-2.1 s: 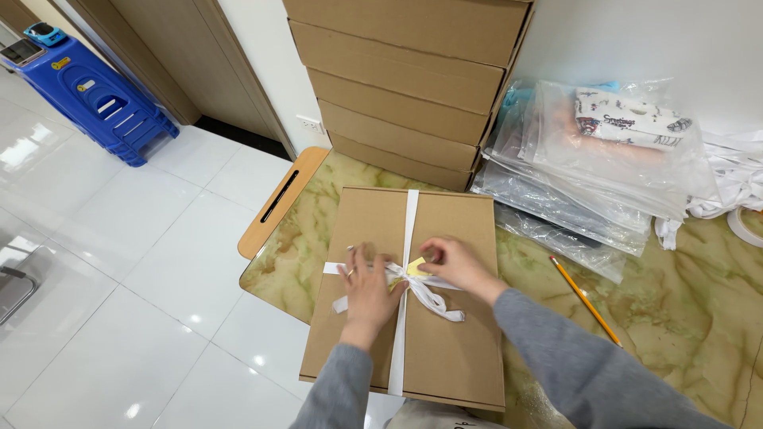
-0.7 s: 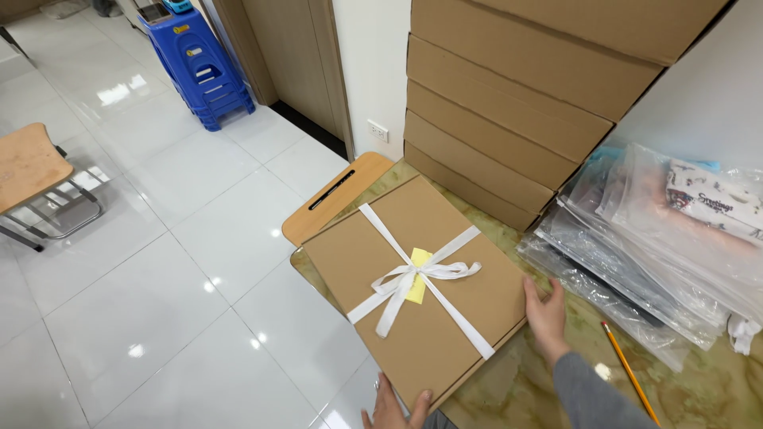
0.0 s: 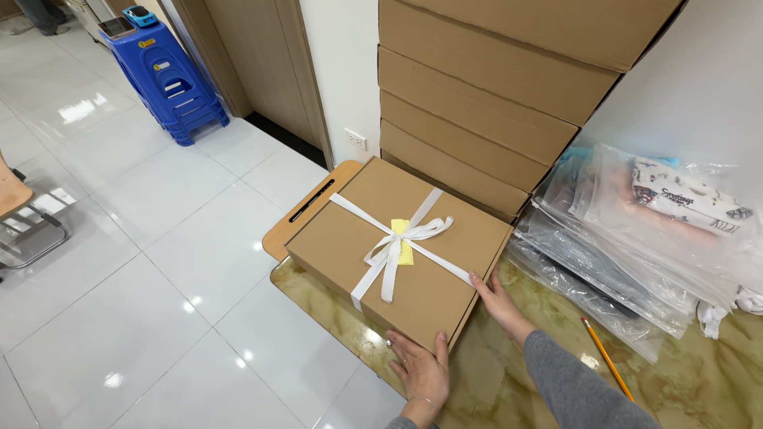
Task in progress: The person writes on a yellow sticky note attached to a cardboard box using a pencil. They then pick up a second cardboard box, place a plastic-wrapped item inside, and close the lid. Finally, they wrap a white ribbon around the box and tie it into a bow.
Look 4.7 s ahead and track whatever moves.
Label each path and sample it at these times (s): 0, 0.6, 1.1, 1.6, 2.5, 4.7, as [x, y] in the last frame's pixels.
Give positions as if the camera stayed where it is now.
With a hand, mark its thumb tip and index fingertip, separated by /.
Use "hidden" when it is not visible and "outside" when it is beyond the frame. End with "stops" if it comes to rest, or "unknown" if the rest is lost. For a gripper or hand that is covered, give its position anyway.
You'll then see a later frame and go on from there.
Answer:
cardboard box with white ribbon bow: [401, 250] [402, 245] [373, 236] stops
plain cardboard mailer box: hidden hidden hidden outside outside [463, 335]
yellow pencil: [608, 359] [608, 359] hidden hidden hidden [634, 402]
left hand: [441, 335]/[390, 335] [433, 332]/[386, 326] [356, 74]/[310, 57] outside outside [354, 379]/[347, 363]
right hand: [473, 273]/[495, 264] [478, 266]/[497, 260] [627, 114]/[646, 92] outside outside [616, 397]/[633, 389]

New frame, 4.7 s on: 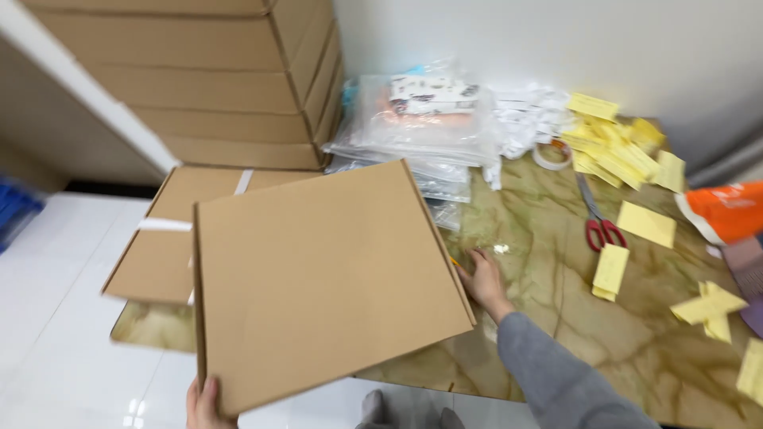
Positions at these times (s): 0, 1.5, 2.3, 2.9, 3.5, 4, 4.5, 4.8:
plain cardboard mailer box: [324, 286] [444, 311] [429, 287] [429, 287] [429, 287] [432, 304] [443, 316] [454, 311]
printed white item in clear plastic bag: [427, 110] [427, 110] [421, 101] [466, 171] [602, 329] outside outside outside
yellow pencil: [455, 262] hidden [576, 279] stops
left hand: [214, 380]/[209, 371] [338, 303]/[324, 294] [385, 114]/[368, 125] [443, 193]/[450, 189] [381, 365]/[384, 362] [343, 373]/[341, 377] [336, 374]/[332, 403] [322, 260]/[333, 268]
right hand: [454, 266]/[465, 253] [526, 232]/[525, 223] [473, 211]/[469, 209] [544, 160]/[506, 162] [640, 321]/[632, 296] outside/[642, 420] outside outside

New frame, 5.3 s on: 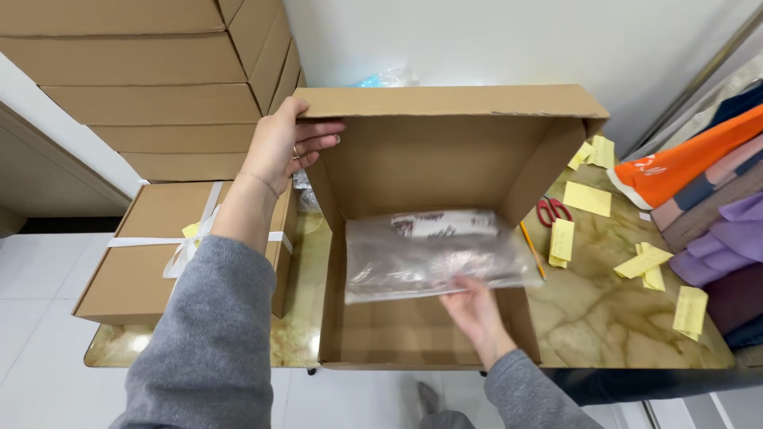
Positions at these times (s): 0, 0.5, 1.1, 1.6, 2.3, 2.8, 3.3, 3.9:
plain cardboard mailer box: [435, 226] [434, 265] [427, 294] [431, 290] [424, 221] [418, 227] [409, 290] [408, 291]
printed white item in clear plastic bag: [439, 253] [415, 277] hidden hidden hidden hidden hidden hidden
left hand: [305, 105]/[314, 115] [270, 203]/[318, 209] [315, 365]/[306, 347] [284, 346]/[301, 323] [282, 241]/[269, 222] [285, 202]/[292, 198] [292, 344]/[283, 319] [313, 342]/[304, 325]
right hand: [458, 282]/[457, 268] [544, 309]/[533, 303] [537, 350]/[542, 348] [586, 338]/[566, 331] [567, 197]/[558, 194] [560, 200]/[538, 189] [543, 336]/[534, 316] [517, 335]/[516, 329]

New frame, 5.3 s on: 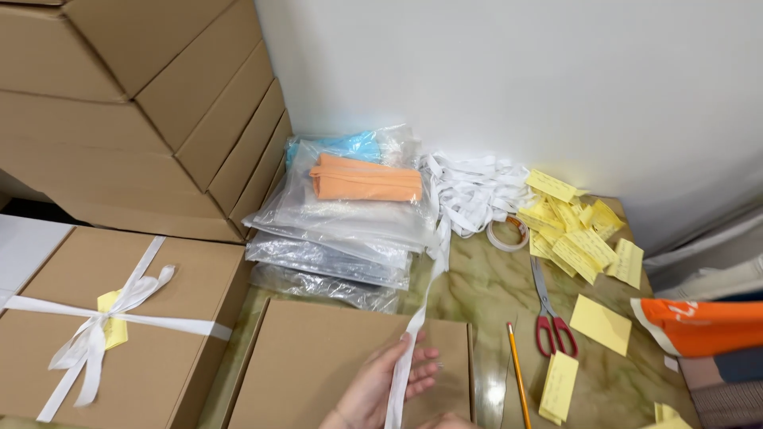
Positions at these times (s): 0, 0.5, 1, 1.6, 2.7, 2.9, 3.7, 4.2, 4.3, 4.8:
long white ribbon: [411, 334] [374, 417] outside outside outside outside outside outside outside outside
right hand: [439, 380]/[424, 380] [467, 342]/[437, 333] outside outside outside outside outside outside outside outside

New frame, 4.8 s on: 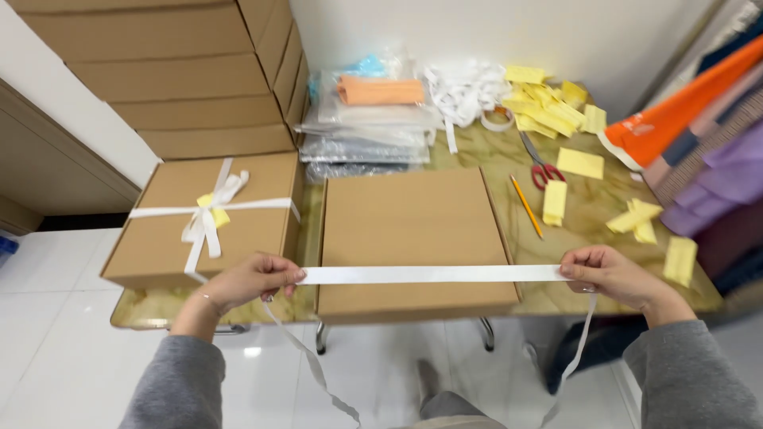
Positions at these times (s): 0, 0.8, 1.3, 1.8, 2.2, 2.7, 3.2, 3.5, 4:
plain cardboard mailer box: [415, 242] [415, 242] [414, 252] [418, 247] [424, 174] [429, 181] [418, 206] [439, 128] [427, 236]
long white ribbon: [429, 274] [412, 244] [413, 257] [419, 256] [426, 228] [431, 235] [423, 210] [422, 198] [327, 237]
left hand: [303, 277]/[296, 293] [314, 255]/[317, 259] [314, 258]/[315, 262] [320, 245]/[325, 250] [298, 221]/[304, 212] [301, 219]/[307, 213] [315, 210]/[321, 210] [320, 171]/[320, 168] [320, 241]/[338, 230]
right hand: [560, 274]/[563, 284] [506, 239]/[505, 241] [494, 251]/[496, 249] [508, 245]/[508, 249] [537, 179]/[529, 181] [535, 183]/[525, 188] [516, 166]/[505, 175] [519, 158]/[507, 167] [515, 207]/[507, 214]

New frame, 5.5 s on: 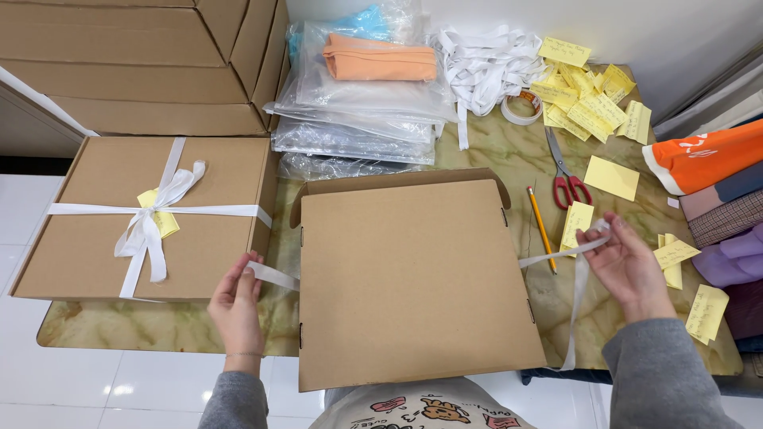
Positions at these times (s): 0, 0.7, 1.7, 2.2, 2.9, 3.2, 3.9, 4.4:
plain cardboard mailer box: [411, 280] [411, 280] [411, 280] [411, 280] [411, 280] [411, 280] [411, 280] [422, 268]
long white ribbon: [560, 254] [409, 190] [403, 248] [422, 262] [412, 260] [410, 267] [413, 278] [418, 291]
left hand: [249, 270]/[249, 257] [410, 171]/[430, 167] [182, 384]/[184, 383] [328, 331]/[318, 328] [386, 291]/[381, 293] [395, 290]/[400, 308] [363, 283]/[352, 291] [296, 210]/[292, 215]
right hand: [612, 219]/[605, 215] [389, 211]/[388, 196] [570, 153]/[569, 161] [483, 220]/[484, 197] [492, 237]/[496, 240] [527, 250]/[544, 261] [529, 200]/[528, 195] [491, 176]/[491, 186]

